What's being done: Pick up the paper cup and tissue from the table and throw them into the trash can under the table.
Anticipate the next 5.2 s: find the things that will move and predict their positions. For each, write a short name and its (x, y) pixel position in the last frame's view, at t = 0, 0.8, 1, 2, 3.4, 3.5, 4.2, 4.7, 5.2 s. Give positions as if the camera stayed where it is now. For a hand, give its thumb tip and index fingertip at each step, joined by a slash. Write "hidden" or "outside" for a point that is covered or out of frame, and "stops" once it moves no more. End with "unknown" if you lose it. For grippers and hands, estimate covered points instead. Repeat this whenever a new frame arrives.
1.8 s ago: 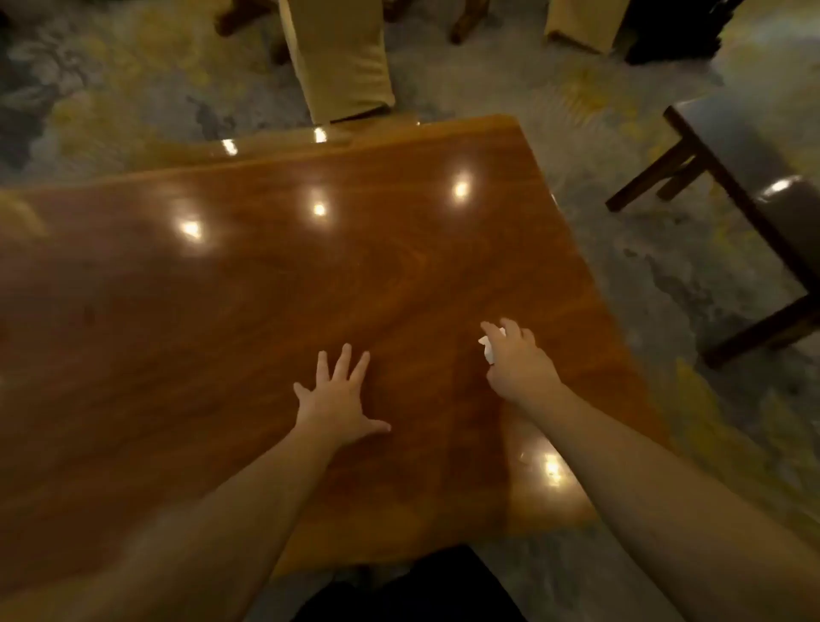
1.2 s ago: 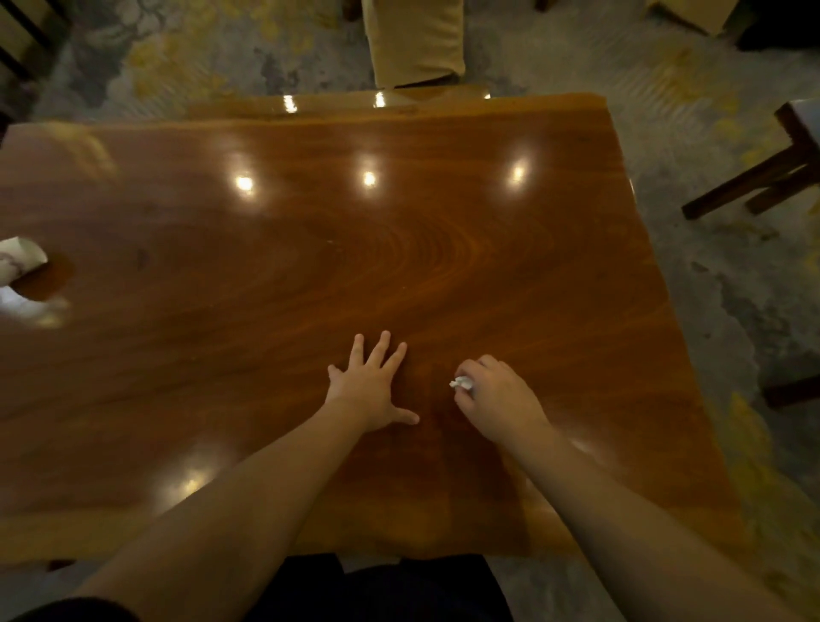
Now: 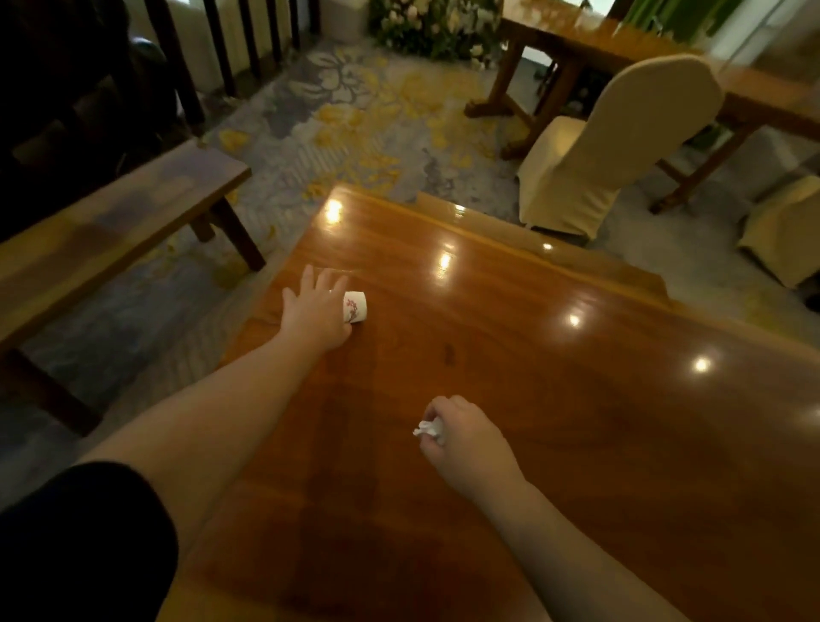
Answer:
crumpled white tissue: (429, 430) (484, 459) (525, 491) outside outside outside outside outside hidden
white paper cup with red print: (351, 307) (397, 403) (451, 498) outside outside outside outside outside hidden
left hand: (348, 328)/(341, 276) (391, 419)/(366, 373) (428, 494)/(393, 440) outside outside outside outside outside outside
right hand: (419, 429)/(420, 415) (478, 458)/(475, 442) (520, 496)/(519, 483) outside outside outside outside outside outside

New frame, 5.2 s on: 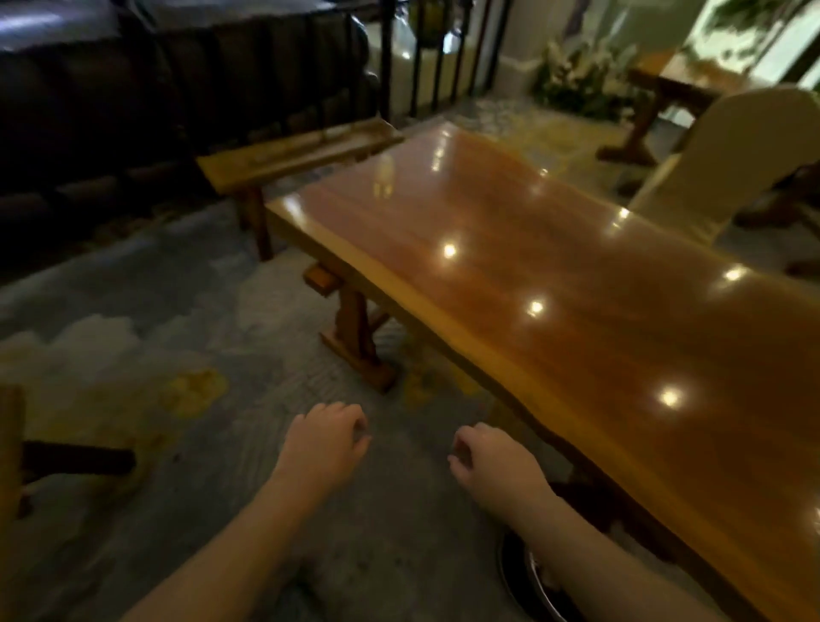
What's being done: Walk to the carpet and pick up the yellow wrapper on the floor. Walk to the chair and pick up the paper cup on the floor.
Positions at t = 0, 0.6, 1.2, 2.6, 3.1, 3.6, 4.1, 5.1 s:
yellow wrapper: hidden hidden hidden (452, 209) (452, 209) (452, 209) (454, 209) (482, 122)
left hand: (371, 434)/(363, 427) (157, 276)/(145, 274) (186, 137)/(177, 134) (386, 68)/(387, 72) (442, 98)/(443, 103) (452, 165)/(454, 166) (440, 212)/(454, 208) (475, 122)/(473, 122)
right hand: (447, 453)/(450, 446) (238, 289)/(239, 282) (237, 146)/(242, 149) (395, 86)/(398, 90) (451, 102)/(452, 108) (463, 173)/(463, 178) (451, 226)/(467, 226) (491, 136)/(492, 143)

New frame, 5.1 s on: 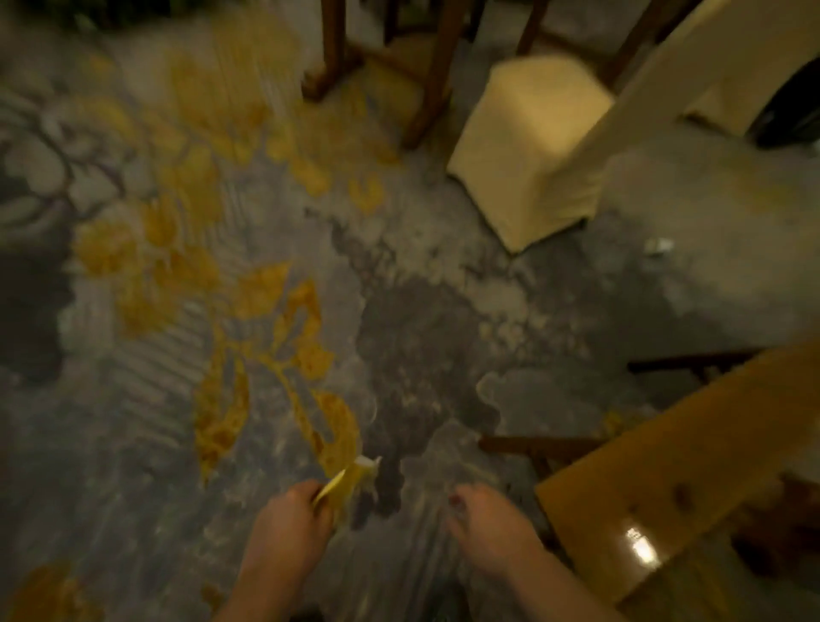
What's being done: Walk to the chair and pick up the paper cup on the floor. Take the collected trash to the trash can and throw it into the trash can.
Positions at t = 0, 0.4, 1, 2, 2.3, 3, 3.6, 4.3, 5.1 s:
yellow wrapper: (347, 482) (394, 374) (720, 149) outside (813, 107) (686, 202) (642, 228) (809, 150) outside
white paper cup with red print: (659, 246) (659, 246) (659, 246) (659, 246) (659, 246) (659, 246) (653, 248) outside outside
left hand: (332, 507)/(328, 512) (359, 401)/(345, 405) (704, 138)/(708, 137) outside (812, 98)/(802, 104) (683, 198)/(678, 199) (637, 225)/(636, 224) (805, 144)/(798, 146) outside
right hand: (449, 513)/(449, 503) (582, 445)/(584, 427) outside/(816, 272) outside outside (713, 236)/(711, 234) (660, 256)/(658, 245) outside outside

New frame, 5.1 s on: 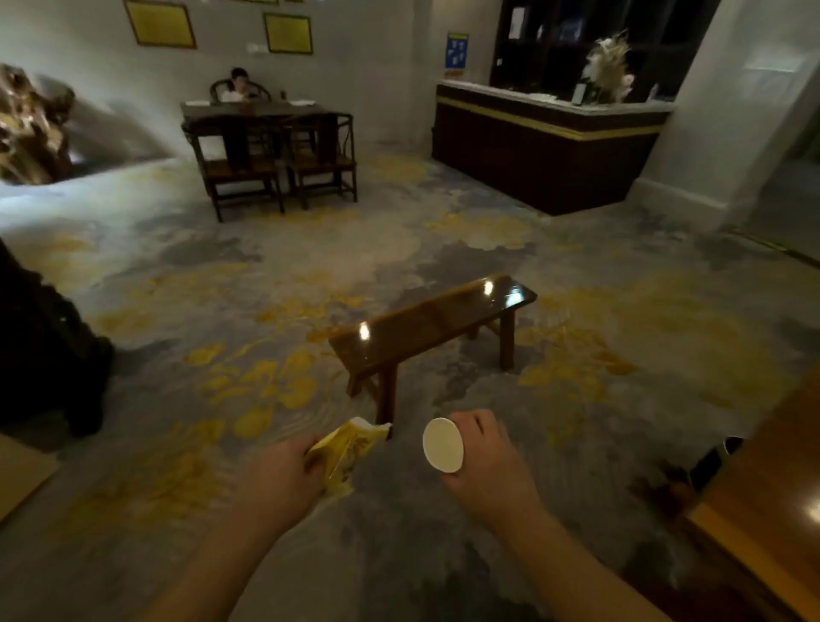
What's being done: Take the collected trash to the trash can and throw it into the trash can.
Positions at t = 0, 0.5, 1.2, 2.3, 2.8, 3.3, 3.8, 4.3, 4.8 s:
yellow wrapper: (343, 453) (456, 324) (560, 236) (728, 219) (809, 254) outside outside (795, 445) (804, 448)
white paper cup with red print: (446, 445) (524, 345) (604, 261) (760, 237) (817, 271) outside (804, 379) (751, 436) hidden
left hand: (325, 456)/(326, 459) (440, 327)/(441, 325) (551, 239)/(550, 239) (719, 223)/(715, 218) (805, 258)/(801, 252) outside outside (791, 446)/(787, 450) (790, 435)/(791, 440)
right hand: (430, 473)/(448, 423) (513, 366)/(527, 334) (590, 274)/(614, 259) (746, 245)/(770, 239) (801, 273)/outside (819, 310)/outside (809, 377)/(803, 391) (762, 435)/(744, 446) (764, 432)/(759, 438)

